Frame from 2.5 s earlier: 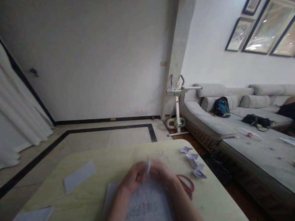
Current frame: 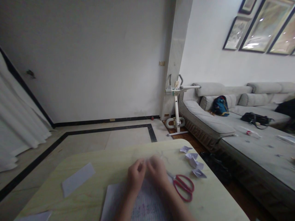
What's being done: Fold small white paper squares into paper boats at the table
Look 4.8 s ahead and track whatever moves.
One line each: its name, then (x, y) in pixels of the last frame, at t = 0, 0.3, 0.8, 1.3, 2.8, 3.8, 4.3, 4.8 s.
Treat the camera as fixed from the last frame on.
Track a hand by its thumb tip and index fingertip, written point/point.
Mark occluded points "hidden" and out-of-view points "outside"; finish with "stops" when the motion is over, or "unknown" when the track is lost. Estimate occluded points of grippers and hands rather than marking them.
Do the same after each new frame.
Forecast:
right hand: (148, 162)/(151, 167) (149, 161)/(151, 165) (150, 161)/(152, 165) (151, 161)/(152, 164) (151, 162)/(150, 164) (150, 161)/(150, 165) (148, 164)/(147, 165) (148, 158)/(147, 156)

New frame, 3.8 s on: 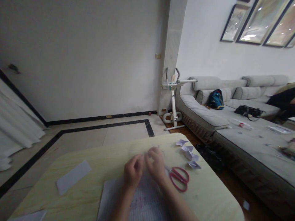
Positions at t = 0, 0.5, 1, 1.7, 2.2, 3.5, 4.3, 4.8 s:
right hand: (147, 155)/(147, 159) (145, 158)/(143, 160) (144, 153)/(144, 151) (146, 154)/(144, 155) (144, 157)/(146, 148) (145, 158)/(144, 156) (145, 154)/(144, 157) (147, 151)/(147, 156)

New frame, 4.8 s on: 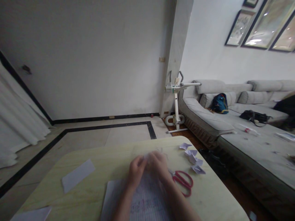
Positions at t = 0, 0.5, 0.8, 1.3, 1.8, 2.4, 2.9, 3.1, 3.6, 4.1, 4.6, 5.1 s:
left hand: (147, 159)/(147, 162) (147, 159)/(146, 165) (148, 160)/(149, 164) (150, 161)/(151, 161) (148, 160)/(148, 160) (146, 159)/(145, 156) (145, 157)/(146, 162) (144, 157)/(145, 163) (143, 157)/(144, 161) (142, 157)/(144, 159) (142, 154)/(142, 156) (144, 155)/(143, 160)
right hand: (151, 154)/(150, 159) (149, 157)/(149, 159) (150, 155)/(149, 159) (150, 155)/(149, 157) (149, 155)/(149, 158) (150, 153)/(150, 158) (149, 155)/(149, 162) (147, 158)/(146, 164) (146, 158)/(147, 165) (145, 154)/(145, 161) (143, 152)/(143, 155) (146, 153)/(147, 155)

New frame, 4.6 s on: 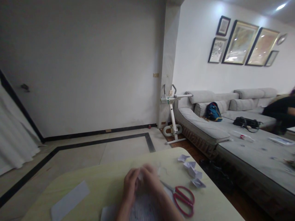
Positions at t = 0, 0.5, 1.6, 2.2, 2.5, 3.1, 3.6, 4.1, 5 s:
small folded white paper: (141, 174) (144, 175) (141, 172) (142, 168) stops
left hand: (140, 169)/(140, 172) (142, 171)/(141, 177) (139, 170)/(137, 176) stops
right hand: (141, 167)/(141, 171) (144, 169)/(145, 170) (144, 169)/(144, 172) (142, 170)/(142, 173) (140, 171)/(139, 172) (140, 173)/(138, 173) (138, 175)/(136, 175) unknown

